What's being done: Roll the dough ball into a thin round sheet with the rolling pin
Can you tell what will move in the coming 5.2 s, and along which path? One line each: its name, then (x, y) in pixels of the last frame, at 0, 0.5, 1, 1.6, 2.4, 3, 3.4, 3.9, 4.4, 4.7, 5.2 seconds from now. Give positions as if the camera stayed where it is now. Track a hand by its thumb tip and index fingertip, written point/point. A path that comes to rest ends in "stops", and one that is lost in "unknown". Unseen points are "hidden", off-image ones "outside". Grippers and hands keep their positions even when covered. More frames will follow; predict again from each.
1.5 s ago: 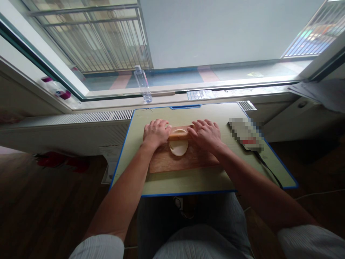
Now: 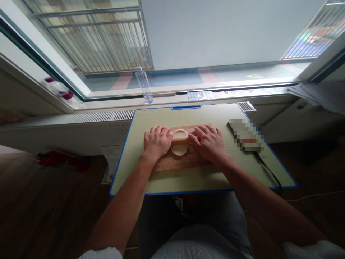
wooden rolling pin: (181, 141) (181, 142) (182, 143) (184, 148) (184, 146) (184, 142) (183, 140) (182, 137) (182, 138) (183, 141) (181, 145)
left hand: (171, 132)/(170, 132) (171, 134)/(170, 133) (171, 136)/(171, 135) (172, 147)/(172, 137) (173, 141)/(172, 133) (175, 131)/(173, 126) (176, 127)/(175, 123) (178, 124)/(176, 119) (177, 126)/(175, 123) (176, 132)/(173, 127) (172, 150)/(172, 145)
right hand: (190, 135)/(193, 131) (191, 137)/(194, 130) (192, 140)/(195, 131) (192, 153)/(199, 137) (193, 150)/(199, 136) (193, 140)/(198, 131) (193, 136)/(197, 128) (192, 130)/(197, 124) (192, 133)/(196, 127) (193, 139)/(199, 130) (192, 140)/(194, 132)

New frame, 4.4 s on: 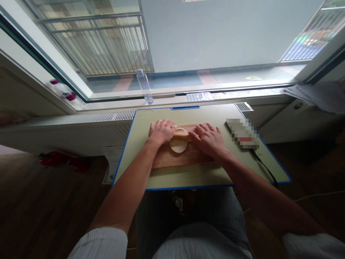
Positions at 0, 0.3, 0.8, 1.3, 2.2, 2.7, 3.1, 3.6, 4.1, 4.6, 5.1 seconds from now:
wooden rolling pin: (181, 137) (182, 140) (180, 143) (174, 142) (171, 138) (169, 135) (169, 135) (171, 139) (172, 142) stops
left hand: (176, 126)/(174, 123) (175, 131)/(173, 127) (171, 148)/(171, 144) (171, 147)/(166, 137) (164, 136)/(162, 130) (161, 129)/(159, 125) (161, 129)/(160, 125) (164, 135)/(163, 129) (165, 141)/(164, 134) (166, 146)/(165, 139) (162, 147)/(166, 141)
right hand: (190, 132)/(195, 126) (191, 137)/(197, 129) (190, 139)/(192, 131) (178, 129)/(180, 121) (169, 123)/(173, 117) (168, 117)/(172, 114) (171, 119)/(175, 115) (177, 127)/(181, 118) (177, 132)/(185, 122) (179, 138)/(185, 126) (182, 140)/(185, 131)

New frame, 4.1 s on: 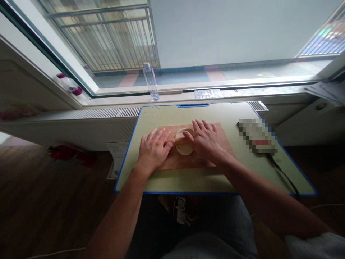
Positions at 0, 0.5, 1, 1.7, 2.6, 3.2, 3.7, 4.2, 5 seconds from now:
wooden rolling pin: (179, 142) (179, 144) (180, 144) (182, 136) (184, 140) (185, 142) (186, 143) (187, 146) (188, 148)
left hand: (172, 141)/(171, 133) (172, 146)/(171, 138) (168, 148)/(172, 141) (173, 126)/(172, 123) (174, 133)/(173, 128) (175, 136)/(175, 130) (176, 138)/(175, 133) (177, 143)/(175, 135) (178, 148)/(176, 137)
right hand: (185, 131)/(193, 120) (187, 138)/(194, 126) (191, 141)/(193, 131) (192, 125)/(192, 116) (195, 130)/(196, 122) (195, 133)/(198, 126) (196, 136)/(199, 127) (198, 139)/(202, 129) (199, 147)/(203, 132)

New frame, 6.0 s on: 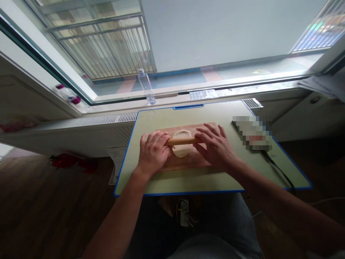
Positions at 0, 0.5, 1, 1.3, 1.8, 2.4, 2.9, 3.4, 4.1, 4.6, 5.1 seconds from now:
wooden rolling pin: (181, 141) (177, 136) (179, 137) (181, 137) (183, 133) (179, 130) (179, 132) (180, 132) (179, 130) (179, 130) (181, 137)
left hand: (167, 146)/(172, 140) (174, 138)/(174, 133) (187, 133)/(186, 133) (183, 133)/(181, 133) (172, 127)/(171, 128) (164, 123)/(166, 124) (164, 125)/(167, 124) (165, 126)/(166, 126) (166, 128)/(165, 128) (164, 127)/(165, 127) (167, 132)/(167, 133)
right hand: (195, 143)/(193, 138) (192, 142)/(187, 138) (190, 143)/(185, 135) (193, 142)/(187, 137) (197, 136)/(194, 133) (193, 126)/(190, 124) (192, 128)/(191, 123) (192, 128)/(192, 129) (189, 134)/(190, 127) (189, 133)/(193, 129) (189, 136)/(198, 138)

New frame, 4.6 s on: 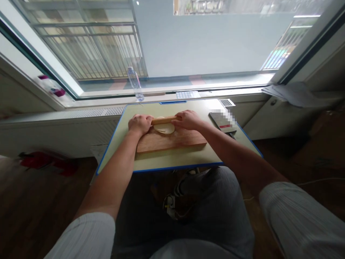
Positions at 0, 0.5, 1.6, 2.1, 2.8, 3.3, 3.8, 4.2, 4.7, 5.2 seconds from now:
wooden rolling pin: (163, 120) (165, 125) (167, 132) (167, 132) (168, 134) (168, 135) (168, 138) (168, 141) (169, 142) (169, 136)
flattened pale dough: (164, 127) (167, 131) (169, 135) stops
left hand: (150, 117)/(151, 119) (152, 121)/(153, 124) (153, 130)/(154, 129) (154, 126)/(153, 121) (155, 138)/(157, 128) (155, 133)/(156, 130) (154, 135)/(157, 132) (153, 136)/(153, 132) (153, 136)/(154, 131) (157, 137)/(159, 130)
right hand: (172, 121)/(176, 120) (171, 122)/(180, 127) (179, 129)/(182, 128) (182, 126)/(179, 128) (180, 134)/(182, 132) (181, 132)/(184, 133) (180, 133)/(185, 132) (181, 139)/(186, 130) (182, 140)/(186, 132) (180, 133)/(184, 132)

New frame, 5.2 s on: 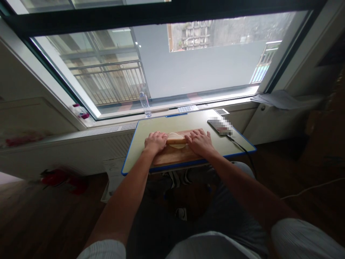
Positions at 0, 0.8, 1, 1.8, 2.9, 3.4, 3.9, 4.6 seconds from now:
left hand: (167, 143)/(167, 138) (166, 136)/(167, 135) (166, 133)/(166, 133) (167, 128)/(165, 128) (167, 129)/(165, 130) (167, 130)/(166, 131) (166, 130)/(167, 131) (167, 137)/(168, 133)
right hand: (186, 136)/(189, 136) (186, 131)/(187, 134) (186, 130)/(186, 133) (185, 127)/(186, 128) (185, 129)/(187, 131) (185, 130)/(186, 133) (185, 134)/(185, 134) (185, 135)/(185, 137)

